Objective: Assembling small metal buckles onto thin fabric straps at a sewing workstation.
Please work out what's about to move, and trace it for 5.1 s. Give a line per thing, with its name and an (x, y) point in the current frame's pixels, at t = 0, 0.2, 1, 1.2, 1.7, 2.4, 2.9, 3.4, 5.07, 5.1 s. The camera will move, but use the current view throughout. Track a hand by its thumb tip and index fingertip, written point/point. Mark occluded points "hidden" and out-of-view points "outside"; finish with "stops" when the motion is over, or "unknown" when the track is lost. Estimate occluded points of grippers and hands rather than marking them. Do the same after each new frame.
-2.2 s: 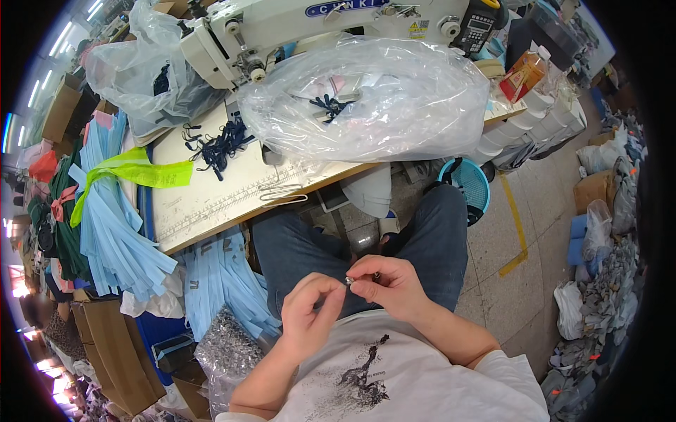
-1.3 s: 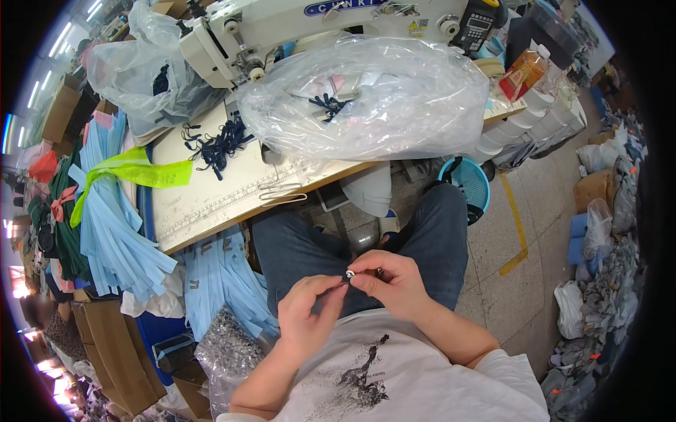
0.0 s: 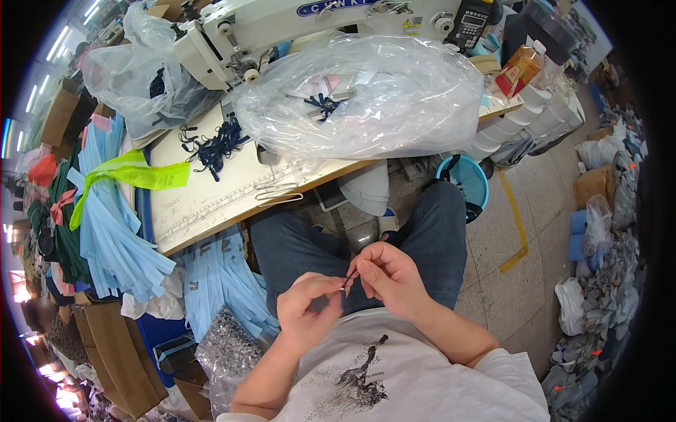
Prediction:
small metal buckle: (344, 287) (346, 289) hidden hidden hidden (346, 290) (336, 293) (324, 285) hidden hidden
left hand: (341, 294)/(338, 282) (351, 305)/(343, 287) (335, 284)/(335, 274) (340, 287)/(336, 277) (342, 289)/(336, 275) (347, 297)/(346, 282) (336, 299)/(333, 286) (324, 292)/(322, 277) (225, 191)/(219, 186) (220, 179)/(214, 175)
right hand: (362, 266)/(358, 265) (365, 265)/(362, 264) (357, 287)/(358, 271) (359, 281)/(360, 270) (354, 282)/(350, 274) (369, 269)/(362, 272) (366, 272)/(364, 277) (360, 275)/(360, 278) (366, 193)/(361, 197) (361, 226)/(357, 224)

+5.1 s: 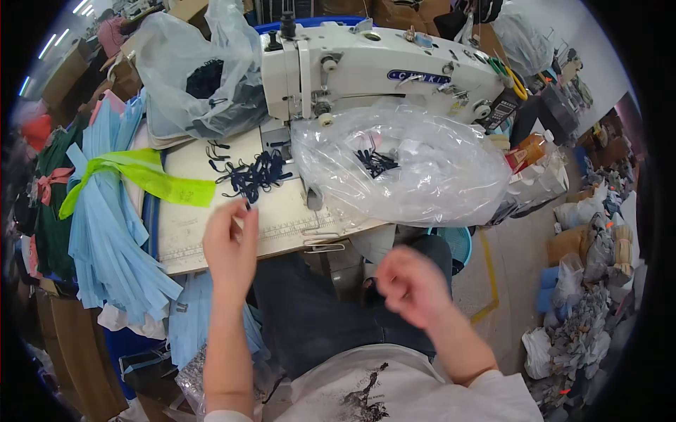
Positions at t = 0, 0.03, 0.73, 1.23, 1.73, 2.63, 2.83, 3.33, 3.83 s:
small metal buckle: hidden hidden hidden (390, 332) (385, 331) (378, 326) (378, 328) (377, 328) (374, 332)
thin navy fabric strap: hidden hidden hidden (356, 333) (357, 336) (351, 351) (349, 350) (354, 348) (372, 333)
left hand: (255, 224)/(248, 217) (250, 211)/(244, 205) (209, 187)/(206, 195) (348, 335)/(351, 324) (351, 340)/(353, 330) (367, 336)/(370, 329) (365, 335)/(368, 330) (369, 333)/(373, 329) (366, 338)/(364, 333)
right hand: (405, 251)/(399, 253) (390, 278)/(385, 276) (367, 335)/(356, 338) (398, 331)/(392, 329) (391, 337)/(385, 326) (384, 330)/(378, 319) (385, 331)/(380, 321) (383, 333)/(380, 321) (383, 335)/(379, 326)

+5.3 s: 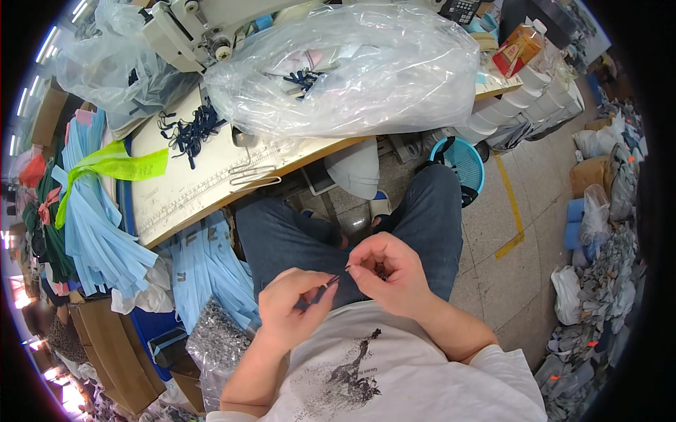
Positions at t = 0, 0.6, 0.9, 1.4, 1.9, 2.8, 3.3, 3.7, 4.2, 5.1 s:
small metal buckle: (326, 285) (323, 291) hidden hidden hidden (335, 277) (329, 278) (328, 282) (315, 299) hidden
left hand: (331, 288)/(327, 278) (337, 300)/(326, 282) (337, 292)/(333, 276) (336, 292)/(331, 280) (332, 284)/(329, 275) (336, 287)/(334, 272) (332, 288)/(327, 275) (329, 288)/(326, 279) (301, 304)/(310, 291) (192, 160)/(189, 158)
right hand: (352, 275)/(352, 260) (355, 279)/(355, 263) (351, 283)/(350, 274) (348, 287)/(345, 271) (348, 281)/(344, 272) (359, 264)/(352, 267) (348, 274)/(345, 274) (363, 253)/(357, 259) (347, 262)/(341, 265) (365, 290)/(362, 288)

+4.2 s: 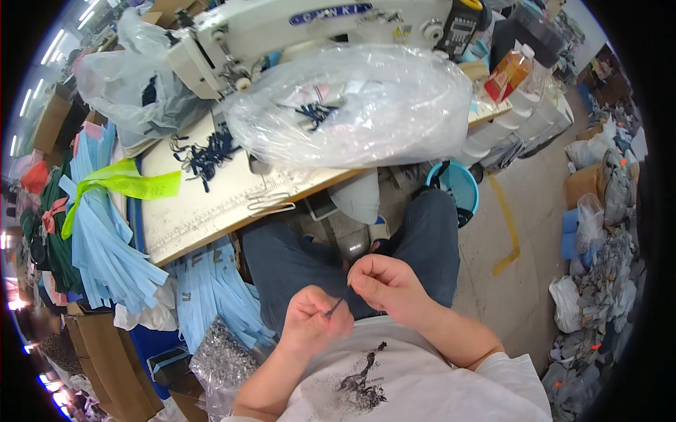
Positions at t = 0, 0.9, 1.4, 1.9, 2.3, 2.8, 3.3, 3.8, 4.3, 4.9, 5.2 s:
small metal buckle: hidden hidden hidden hidden (371, 273) (363, 282) (357, 290) (352, 294) (344, 296) (341, 294) (340, 293)
thin navy fabric strap: hidden (196, 170) (187, 176) (155, 180) (217, 238) (324, 311) (325, 313) (324, 314) (350, 291) stops
left hand: (316, 318)/(324, 306) (205, 183)/(201, 181) (181, 176)/(177, 168) (143, 174)/(138, 168) (273, 276)/(283, 270) (342, 299)/(345, 286) (344, 301)/(344, 293) stops
right hand: (357, 279)/(351, 282) (369, 309)/(366, 306) (369, 293)/(357, 297) (369, 293)/(357, 296) (380, 274)/(365, 268) (373, 280)/(361, 274) (366, 294)/(356, 284) (359, 300)/(353, 287) (366, 284)/(359, 279) (365, 295)/(366, 279) (365, 294)/(363, 279)

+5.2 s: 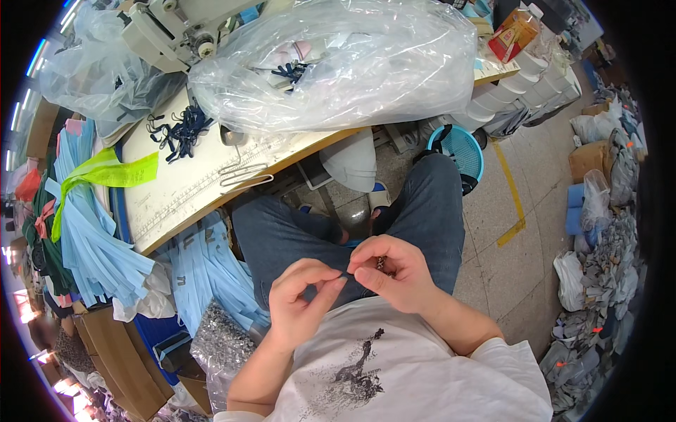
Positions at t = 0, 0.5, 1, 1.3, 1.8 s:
small metal buckle: (330, 274) (328, 272) (331, 282) (330, 291) hidden
left hand: (339, 283)/(335, 275) (332, 280)/(329, 268) (329, 292)/(326, 281) (326, 300)/(331, 285) (254, 237)/(258, 218)
right hand: (358, 276)/(355, 259) (351, 273)/(349, 264) (365, 251)/(357, 251) (365, 255)/(356, 255) (346, 80)/(341, 62)

